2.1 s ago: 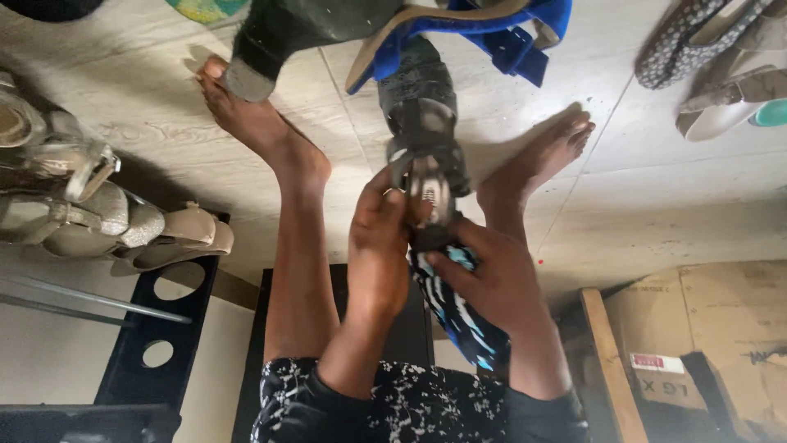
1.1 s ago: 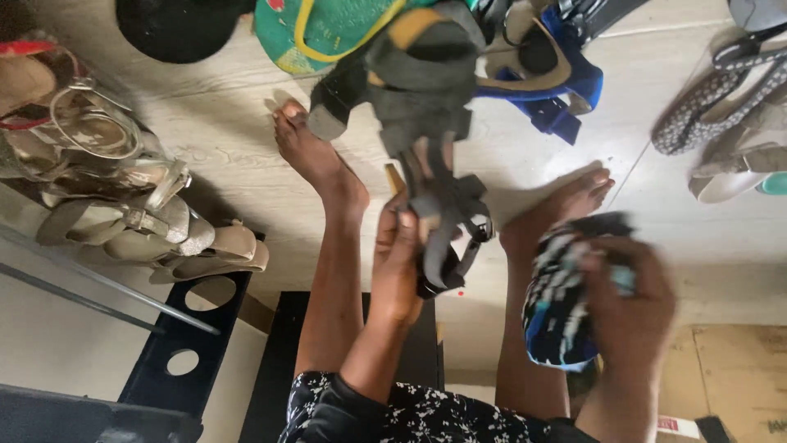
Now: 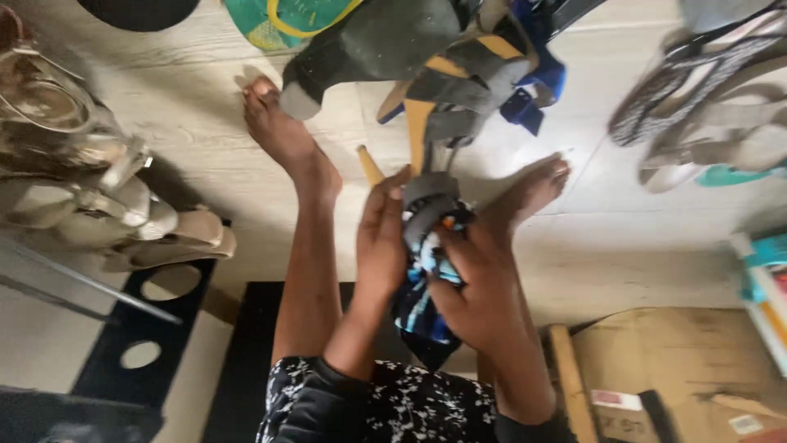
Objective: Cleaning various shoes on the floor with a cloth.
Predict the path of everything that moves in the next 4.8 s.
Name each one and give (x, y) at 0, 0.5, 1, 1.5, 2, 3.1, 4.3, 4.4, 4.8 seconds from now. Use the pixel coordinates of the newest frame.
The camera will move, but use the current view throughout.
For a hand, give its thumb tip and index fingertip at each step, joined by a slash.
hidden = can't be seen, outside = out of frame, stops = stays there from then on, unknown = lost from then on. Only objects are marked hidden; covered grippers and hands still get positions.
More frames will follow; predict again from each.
black strappy high-heeled sandal with tan heel: (443, 133) (291, 201) (228, 261) hidden hidden hidden hidden hidden hidden
blue, black and white patterned cloth: (428, 293) (380, 314) (545, 404) hidden hidden hidden hidden hidden hidden
left hand: (395, 193)/(407, 173) (289, 296)/(285, 255) (209, 321)/(258, 282) unknown
right hand: (440, 277)/(442, 224) (382, 284)/(359, 223) (556, 343)/(672, 279) unknown

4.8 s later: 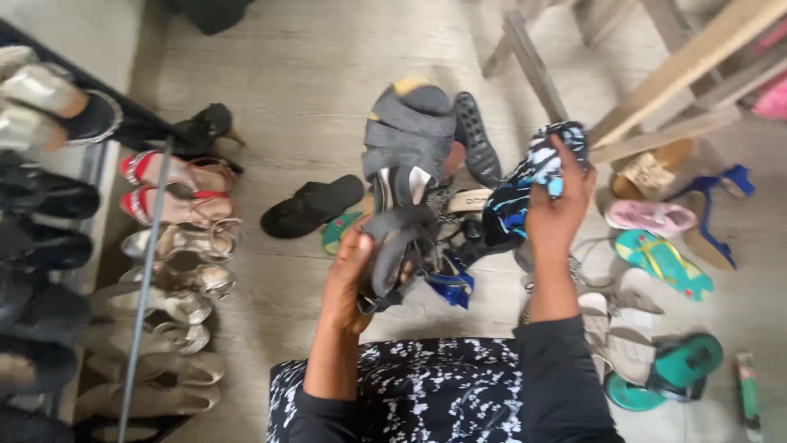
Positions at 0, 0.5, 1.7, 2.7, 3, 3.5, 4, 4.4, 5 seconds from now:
black strappy high-heeled sandal with tan heel: (403, 191) (376, 192) (431, 252) (385, 200) (366, 206) (333, 192) (313, 193) (311, 186) (351, 212)
blue, black and white patterned cloth: (531, 185) (430, 201) (475, 145) (455, 139) (441, 148) (410, 183) (415, 177) (393, 222) (447, 210)
left hand: (364, 236)/(377, 214) (362, 235)/(357, 217) (388, 276)/(408, 250) (304, 236)/(339, 203) (282, 228)/(315, 215) (309, 204)/(313, 189) (317, 204)/(314, 189) (322, 200)/(314, 188) (304, 205)/(348, 201)
right hand: (535, 184)/(546, 136) (430, 217)/(426, 179) (533, 162)/(501, 141) (488, 204)/(466, 148) (468, 215)/(452, 160) (385, 264)/(404, 182) (412, 201)/(415, 179) (395, 258)/(398, 194) (446, 182)/(453, 160)

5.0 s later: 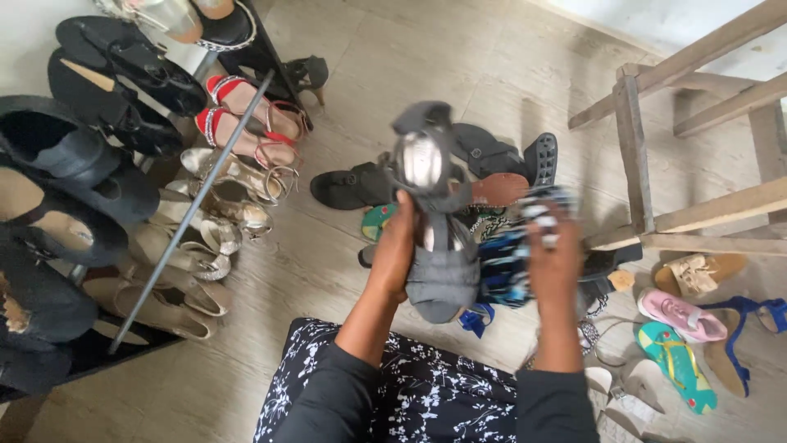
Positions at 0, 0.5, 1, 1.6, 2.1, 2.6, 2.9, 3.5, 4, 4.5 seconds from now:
black strappy high-heeled sandal with tan heel: (435, 215) (400, 227) (424, 231) (386, 195) (383, 195) (426, 183) (429, 207) (425, 181) (399, 195) (390, 196)
blue, black and white patterned cloth: (519, 249) (510, 243) (523, 222) (490, 230) (510, 235) (465, 254) (484, 234) (454, 232) (530, 241) (524, 250)
left hand: (400, 193)/(432, 205) (386, 202)/(432, 203) (392, 203)/(452, 209) (355, 179)/(409, 171) (347, 178)/(404, 168) (408, 185)/(413, 188) (437, 223)/(428, 222) (447, 201)/(417, 212) (412, 196)/(407, 185) (404, 213)/(395, 198)
right hand: (531, 223)/(542, 204) (502, 231)/(512, 215) (516, 216)/(530, 194) (495, 235)/(498, 209) (511, 234)/(509, 204) (451, 241)/(467, 207) (474, 233)/(484, 205) (454, 266)/(444, 247) (527, 229)/(575, 187) (534, 224)/(550, 185)

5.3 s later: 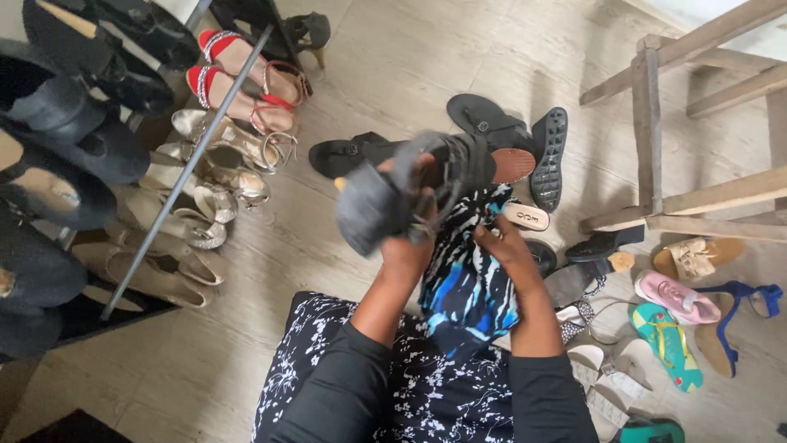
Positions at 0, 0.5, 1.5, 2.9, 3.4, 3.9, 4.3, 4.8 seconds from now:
black strappy high-heeled sandal with tan heel: (416, 187) (428, 175) (495, 243) (458, 227) (433, 230) (434, 209) (421, 214) (451, 218)
blue, black and white patterned cloth: (467, 273) (461, 275) (401, 241) (490, 206) (473, 199) (450, 191) (450, 207) (489, 199)
left hand: (434, 193)/(426, 170) (447, 196)/(434, 173) (504, 254)/(515, 205) (431, 168)/(434, 149) (403, 150)/(426, 157) (389, 126)/(428, 124) (390, 137)/(412, 126) (438, 147)/(445, 146)
right hand: (482, 227)/(487, 201) (478, 237)/(487, 200) (484, 225)/(481, 203) (475, 219)/(485, 194) (430, 213)/(473, 173) (457, 224)/(482, 196) (452, 248)/(438, 209) (475, 199)/(490, 183)

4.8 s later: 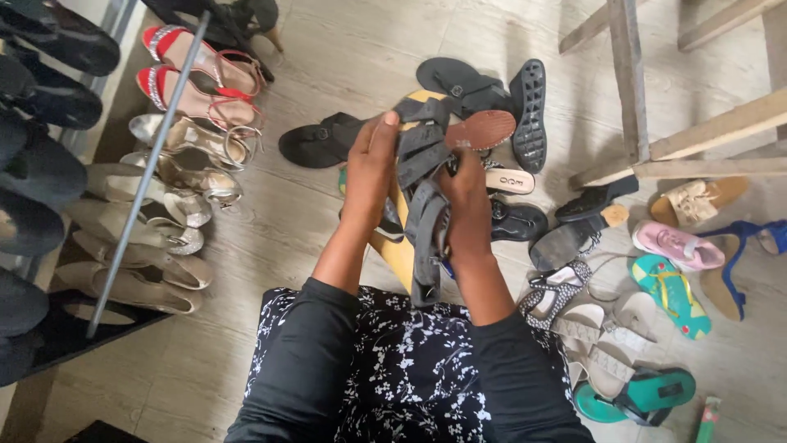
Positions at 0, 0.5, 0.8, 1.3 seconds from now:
black strappy high-heeled sandal with tan heel: (416, 191) (417, 184) (401, 193) (389, 179)
blue, black and white patterned cloth: (453, 166) (461, 163) (432, 168) (447, 253)
left hand: (389, 118)/(401, 116) (371, 123)/(386, 108) (357, 116)/(386, 113) (324, 107)/(358, 95)
right hand: (437, 167)/(453, 149) (436, 190)/(439, 166) (416, 194)/(407, 171) (456, 219)/(425, 194)

